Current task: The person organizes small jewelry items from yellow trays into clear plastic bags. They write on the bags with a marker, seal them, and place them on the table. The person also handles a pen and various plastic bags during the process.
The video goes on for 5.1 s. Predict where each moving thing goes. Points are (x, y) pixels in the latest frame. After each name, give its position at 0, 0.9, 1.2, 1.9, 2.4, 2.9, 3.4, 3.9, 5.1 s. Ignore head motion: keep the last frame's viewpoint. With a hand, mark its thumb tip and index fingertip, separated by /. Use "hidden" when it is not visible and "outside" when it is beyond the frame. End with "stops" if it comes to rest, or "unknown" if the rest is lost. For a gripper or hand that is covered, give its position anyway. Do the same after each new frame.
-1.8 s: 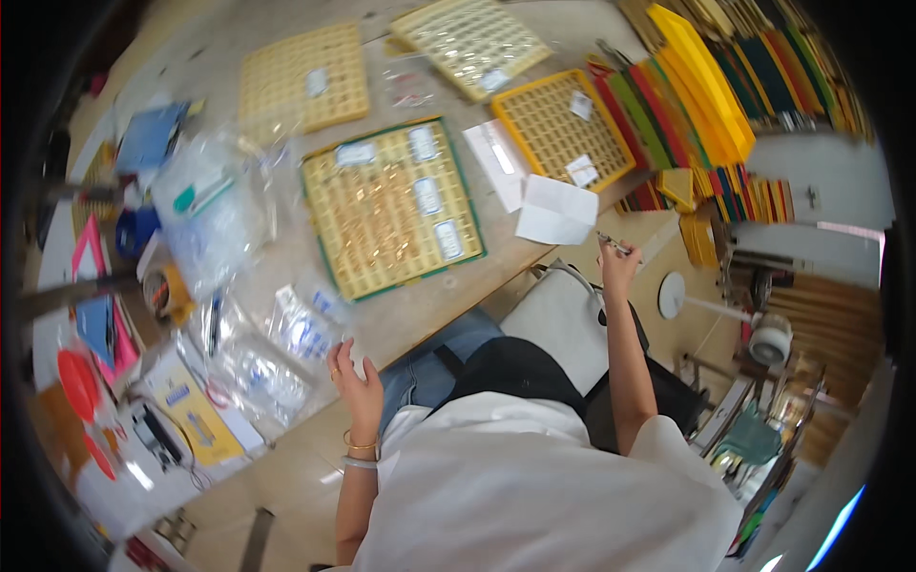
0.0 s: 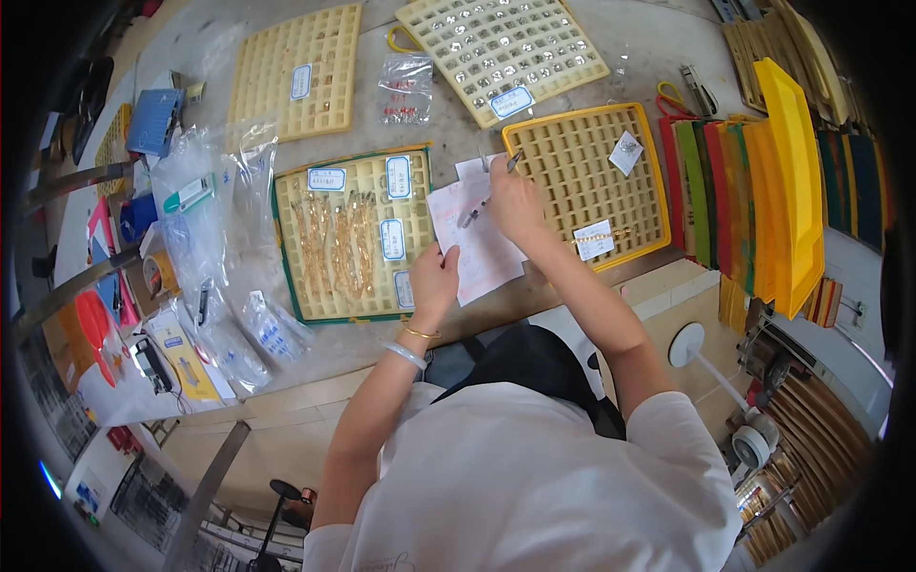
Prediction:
silver and black pen: (490, 192) (477, 169) (495, 166) (477, 250) (325, 337) (265, 290) (246, 266) stops
large clear bag with blue writing: (233, 353) (233, 353) (233, 353) (233, 353) (233, 353) (229, 374) (240, 364) (230, 381) (264, 387)
small zip bag with three lines of blue writing: (283, 332) (283, 332) (283, 332) (283, 332) (283, 332) (283, 332) (289, 338) (327, 351) (273, 356)
left hand: (454, 251)/(447, 256) (446, 254)/(434, 265) (453, 250)/(440, 260) (340, 308)/(338, 302) (215, 343)/(200, 334) (210, 377)/(202, 375) (214, 356)/(208, 353) (214, 387)/(210, 386) (271, 440)/(268, 436)
right hand: (500, 191)/(504, 166) (486, 169)/(490, 158) (506, 164)/(506, 152) (474, 231)/(488, 222) (343, 328)/(347, 312) (275, 295)/(282, 272) (293, 327)/(274, 311) (334, 354)/(335, 344) (279, 403)/(256, 376)

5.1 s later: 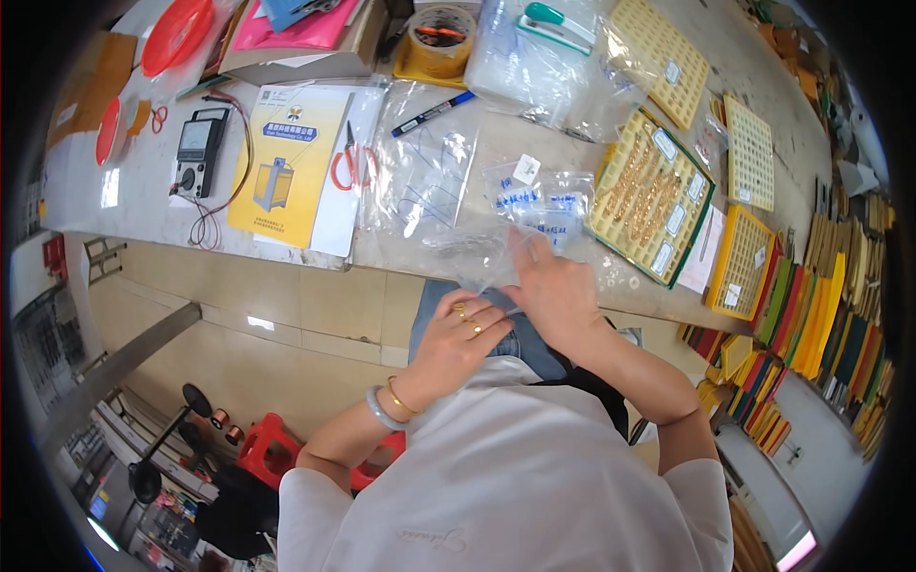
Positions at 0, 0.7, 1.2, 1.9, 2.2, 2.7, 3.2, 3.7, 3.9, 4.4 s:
large clear bag with blue writing: (472, 260) (492, 264) (499, 230) (355, 249) (345, 269) (372, 263) (452, 242) (386, 196) (378, 195) (365, 188)
labeled bag of silver chains: hidden hidden (521, 246) (522, 244) (439, 180) (451, 180) (463, 177) stops
silver chain packet with white backing: hidden hidden hidden hidden hidden hidden (457, 239) (510, 263) (515, 249) (498, 259)
left hand: (492, 332)/(507, 325) (424, 272)/(410, 249) (460, 237)/(448, 217) (334, 248)/(349, 213) (326, 265)/(333, 230) (347, 258)/(361, 228) (410, 249)/(406, 216) (341, 223)/(351, 207) (350, 231)/(352, 221) (448, 260)/(447, 240)
right hand: (520, 289)/(516, 239) (514, 275)/(507, 244) (573, 270)/(544, 256) (608, 263)/(549, 237) (476, 246)/(465, 203) (498, 254)/(497, 223) (450, 275)/(458, 252) (540, 277)/(513, 262) (548, 270)/(523, 250) (515, 278)/(499, 255)

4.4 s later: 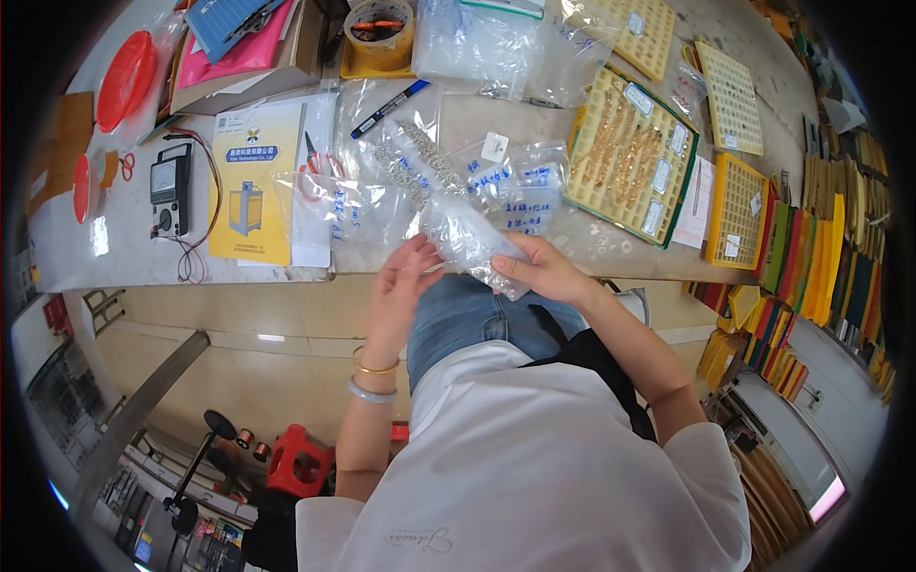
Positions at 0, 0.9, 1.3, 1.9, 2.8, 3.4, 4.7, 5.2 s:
silver chain packet with white backing: (475, 246) (448, 278) (389, 192) (391, 213) stops
small zip bag with three lines of blue writing: (525, 213) (525, 213) (524, 218) (573, 229) (592, 227) (574, 227) (557, 204) (557, 203)
left hand: (423, 256)/(421, 235) (435, 250)/(420, 231) (418, 187)/(352, 187) (449, 220)/(408, 194) (494, 200)/(501, 186) (554, 266)/(538, 243) (495, 208)/(489, 193) (493, 203)/(495, 188)
right hand: (495, 264)/(476, 241) (490, 292)/(473, 252) (541, 216)/(539, 189) (593, 245)/(592, 237) (618, 226)/(606, 216) (602, 228)/(591, 219) (581, 216)/(580, 216) (584, 217)/(589, 208)

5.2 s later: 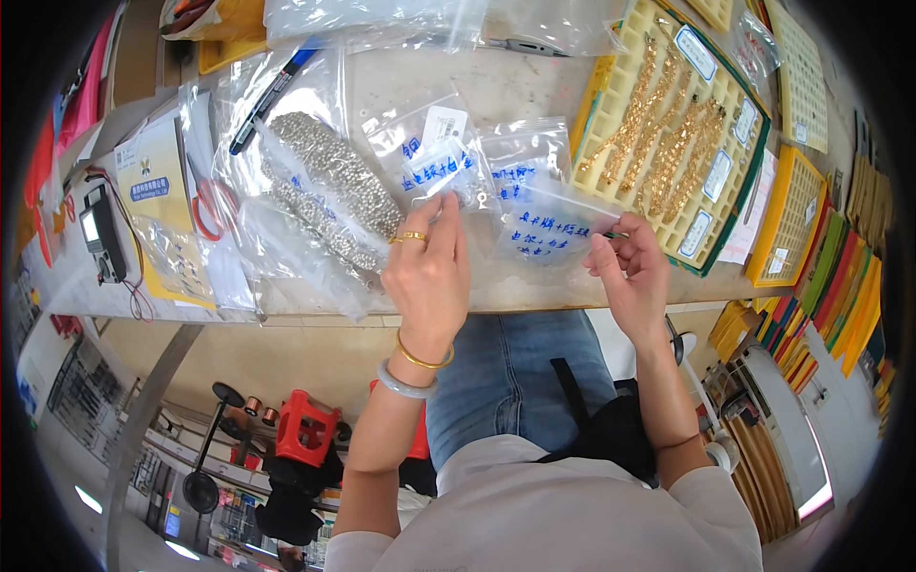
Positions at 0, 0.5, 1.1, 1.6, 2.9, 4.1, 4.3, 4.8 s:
small zip bag with large blue character: (429, 157) (441, 158) (467, 186) (566, 316) (650, 546) (580, 474) (622, 451) (679, 418)
left hand: (450, 218)/(451, 196) (450, 221)/(459, 201) (477, 275)/(494, 261) (459, 429)/(421, 366) outside/(616, 568) (579, 468)/(546, 495) (640, 462)/(585, 463) (679, 442)/(665, 428)
right hand: (596, 241)/(605, 222) (610, 239)/(625, 210) (582, 269)/(567, 238) (627, 415)/(598, 398) (712, 544)/(692, 528) (621, 459)/(612, 441) (661, 422)/(646, 416) (700, 387)/(690, 378)

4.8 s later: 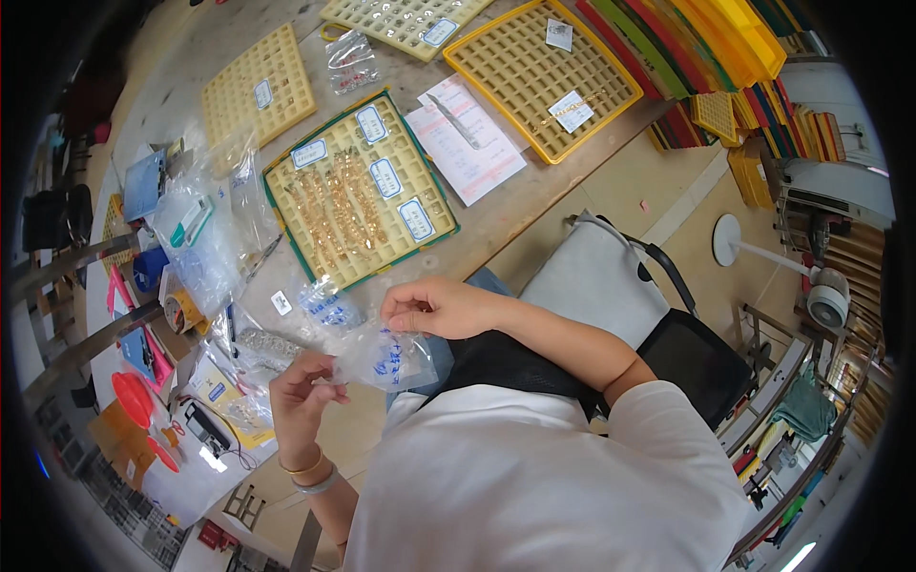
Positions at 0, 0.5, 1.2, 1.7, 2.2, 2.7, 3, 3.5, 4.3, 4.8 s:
small zip bag with large blue character: (382, 359) (366, 348) (414, 299) (408, 304) (378, 348) (392, 325) (389, 329) (363, 307) (263, 314) (263, 314)
small clear bag of metal jewelry parts: hidden hidden hidden hidden hidden hidden (389, 335) (287, 376) (278, 427) (269, 425)
left hand: (329, 373)/(332, 370) (335, 359)/(331, 373) (408, 345)/(389, 334) (417, 338)/(393, 316) (361, 374)/(342, 359) (367, 358)/(361, 334) (392, 343)/(396, 320) (282, 386)/(272, 357) (267, 418)/(267, 408) (275, 442)/(238, 414)
right hand: (392, 329)/(390, 328) (381, 342)/(370, 334) (444, 277)/(447, 272) (427, 300)/(431, 302) (397, 286)/(389, 286) (402, 281)/(382, 275) (385, 285)/(370, 278) (379, 235)/(373, 255) (289, 385)/(272, 367) (277, 408)/(281, 402)

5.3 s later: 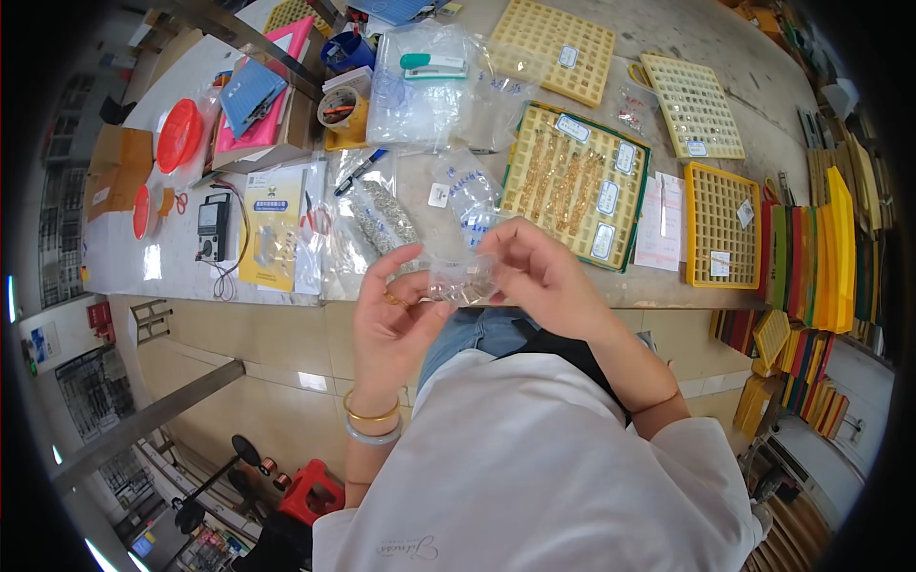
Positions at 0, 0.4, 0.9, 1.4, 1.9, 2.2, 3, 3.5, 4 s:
small clear bag of metal jewelry parts: (461, 279) (463, 283) (468, 280) (478, 287) (477, 292) (463, 281) (471, 284) (474, 277) (478, 277)
left hand: (445, 306)/(414, 246) (439, 311)/(410, 253) (426, 304)/(411, 266) (421, 291)/(435, 265) (424, 292)/(436, 260) (410, 296)/(420, 249) (461, 316)/(430, 272) (465, 308)/(444, 274) (447, 296)/(445, 275)
right hand: (491, 276)/(484, 256) (493, 270)/(487, 257) (514, 257)/(502, 261) (516, 264)/(501, 275) (513, 269)/(501, 272) (527, 259)/(502, 259) (511, 310)/(506, 243) (512, 275)/(507, 251) (506, 274)/(498, 248)

